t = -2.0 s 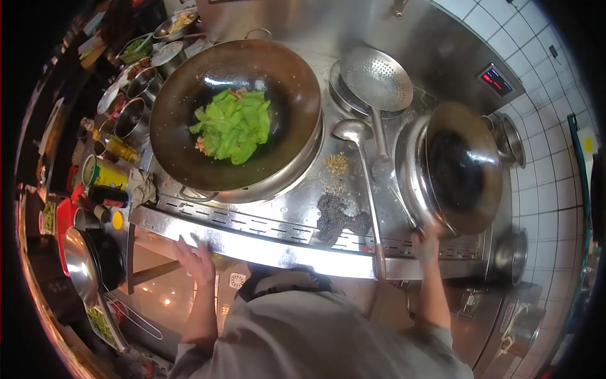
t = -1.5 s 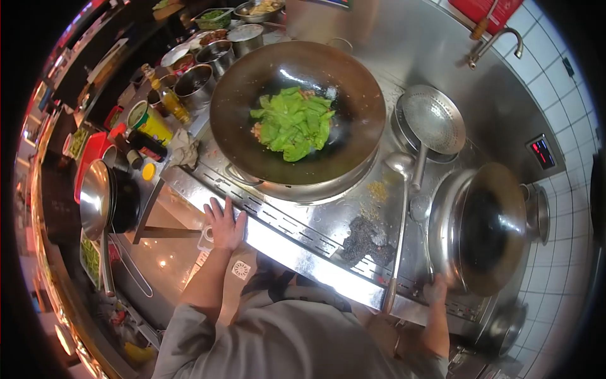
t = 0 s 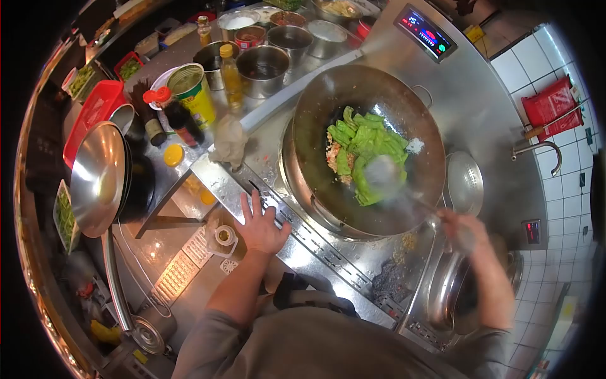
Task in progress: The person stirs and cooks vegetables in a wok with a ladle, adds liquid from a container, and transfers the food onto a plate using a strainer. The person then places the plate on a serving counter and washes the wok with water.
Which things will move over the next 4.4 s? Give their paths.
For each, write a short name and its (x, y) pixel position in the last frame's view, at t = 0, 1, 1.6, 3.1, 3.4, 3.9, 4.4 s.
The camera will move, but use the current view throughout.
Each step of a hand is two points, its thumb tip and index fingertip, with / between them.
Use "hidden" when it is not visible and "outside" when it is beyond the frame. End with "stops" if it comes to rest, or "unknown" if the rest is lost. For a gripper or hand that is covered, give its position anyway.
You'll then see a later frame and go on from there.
long-handled metal stirring ladle: (398, 186) (419, 155) (379, 174) (415, 177) (367, 153) (414, 155) (391, 200)
right hand: (448, 226)/(445, 214) (455, 195)/(456, 187) (415, 202)/(415, 195) (465, 211)/(462, 199) (407, 190)/(407, 178) (449, 191)/(449, 181) (443, 220)/(441, 210)

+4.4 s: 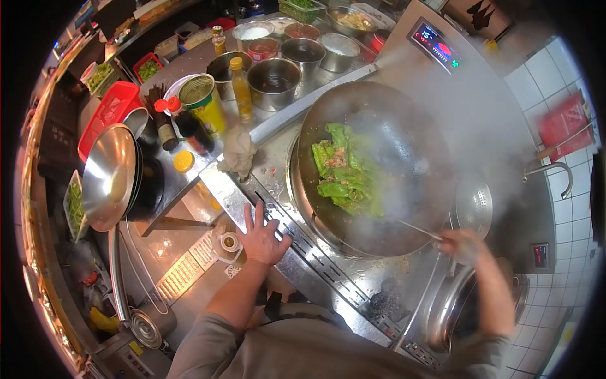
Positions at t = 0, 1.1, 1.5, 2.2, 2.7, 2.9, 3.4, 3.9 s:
long-handled metal stirring ladle: (395, 220) (430, 221) (394, 163) (398, 184) (372, 172) (400, 190) (392, 192) (392, 178)
left hand: (285, 238)/(276, 227) (286, 238)/(277, 227) (285, 239)/(276, 227) (311, 291)/(312, 291) (303, 279)/(304, 280) (271, 260)/(269, 262) (245, 285)/(242, 284) (237, 257)/(234, 255)
right hand: (445, 244)/(444, 234) (467, 248)/(464, 238) (431, 204)/(429, 191) (452, 235)/(450, 218) (420, 222)/(420, 205) (442, 232)/(440, 216) (446, 242)/(445, 227) (414, 220)/(418, 203)

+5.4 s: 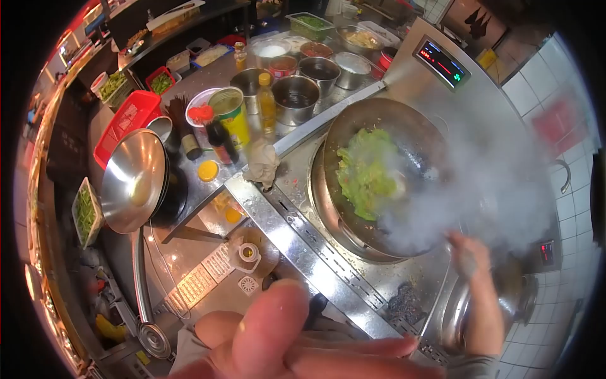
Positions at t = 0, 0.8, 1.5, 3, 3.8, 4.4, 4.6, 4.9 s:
long-handled metal stirring ladle: (412, 201) (424, 195) (405, 220) hidden (376, 212) (384, 210) (388, 209) (399, 208)
small metal pot of white liquid: (161, 130) (161, 130) (161, 130) (161, 130) (160, 130) (151, 97) (142, 77) (174, 139)
left hand: (183, 362)/(272, 249) (294, 238)/(281, 209) (293, 241)/(286, 215) unknown
right hand: (458, 244)/(451, 234) (465, 242)/(461, 225) (419, 288)/(425, 266) unknown

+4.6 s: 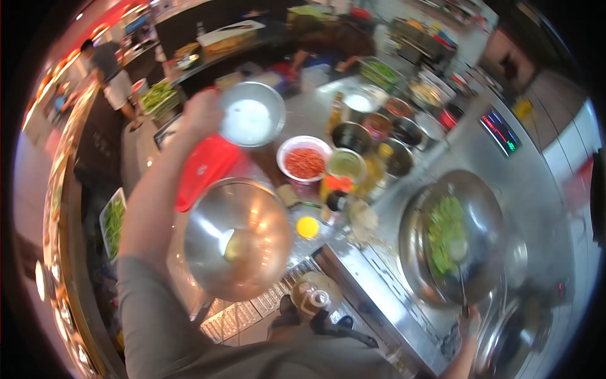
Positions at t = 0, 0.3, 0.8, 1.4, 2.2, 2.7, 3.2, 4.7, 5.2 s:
long-handled metal stirring ladle: (460, 268) (469, 268) (481, 276) (478, 277) (476, 275) (478, 278) (479, 278) (470, 270) (495, 265)
small metal pot of white liquid: (251, 115) (367, 234) (387, 283) (396, 291) stops
left hand: (221, 114)/(219, 110) (330, 222)/(336, 216) (367, 283)/(366, 278) (384, 283)/(383, 277) (385, 291)/(384, 285) (383, 284)/(382, 279) (386, 283)/(383, 281) (384, 328)/(380, 332) (384, 319)/(372, 295)
right hand: (462, 316)/(468, 304) (478, 312)/(482, 298) (490, 321)/(494, 308) (483, 320)/(488, 310) (481, 318)/(486, 306) (482, 322)/(488, 309) (481, 322)/(487, 310) (487, 310)/(488, 297) (509, 293)/(509, 285)

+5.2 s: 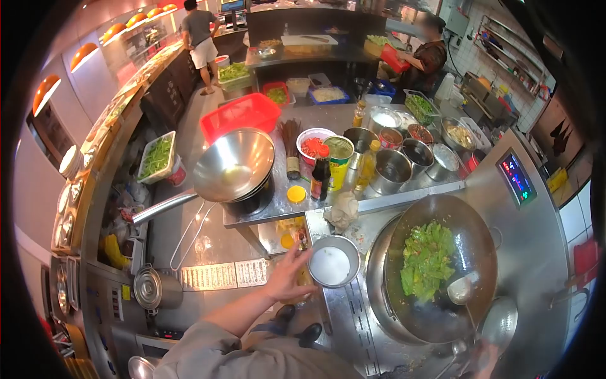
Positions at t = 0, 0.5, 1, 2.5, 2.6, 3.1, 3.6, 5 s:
long-handled metal stirring ladle: (467, 307) (464, 313) (441, 270) (456, 287) (468, 299) (457, 290) (449, 261) (451, 272)
small metal pot of white liquid: (333, 262) (336, 259) (367, 230) (432, 219) (409, 220) (320, 236) stops
left hand: (313, 287)/(310, 252) (320, 282)/(319, 262) (348, 257)/(341, 238) (415, 241)/(421, 221) (395, 245)/(396, 225) (315, 262)/(303, 251) (317, 266)/(297, 222) (324, 328)/(324, 331)
right hand: (473, 347)/(477, 339) (478, 347)/(479, 341) (450, 321)/(457, 309) (467, 335)/(469, 324) (477, 341)/(478, 333) (474, 334)/(477, 326) (457, 308)/(464, 296) (458, 315)/(465, 303)

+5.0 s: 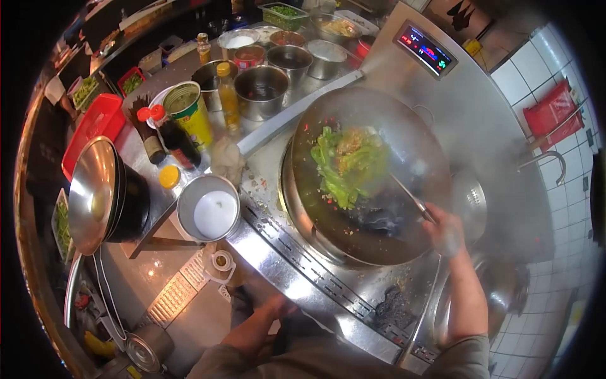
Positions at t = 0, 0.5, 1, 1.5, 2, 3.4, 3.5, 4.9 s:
long-handled metal stirring ladle: (390, 175) (422, 198) (406, 171) (298, 56) (297, 58) (378, 173) (393, 186) (379, 157)
left hand: (289, 292)/(291, 294) (191, 320)/(189, 318) (168, 315)/(168, 314) (173, 318)/(173, 318) (181, 320)/(181, 321) (195, 319)/(193, 315) (197, 315)/(194, 311) (190, 317)/(186, 314)
right hand: (425, 224)/(426, 206) (431, 278)/(439, 259) (415, 245)/(424, 228) (334, 81)/(331, 75) (332, 88)/(332, 84) (414, 223)/(414, 216) (440, 238)/(440, 230) (429, 217)/(431, 201)

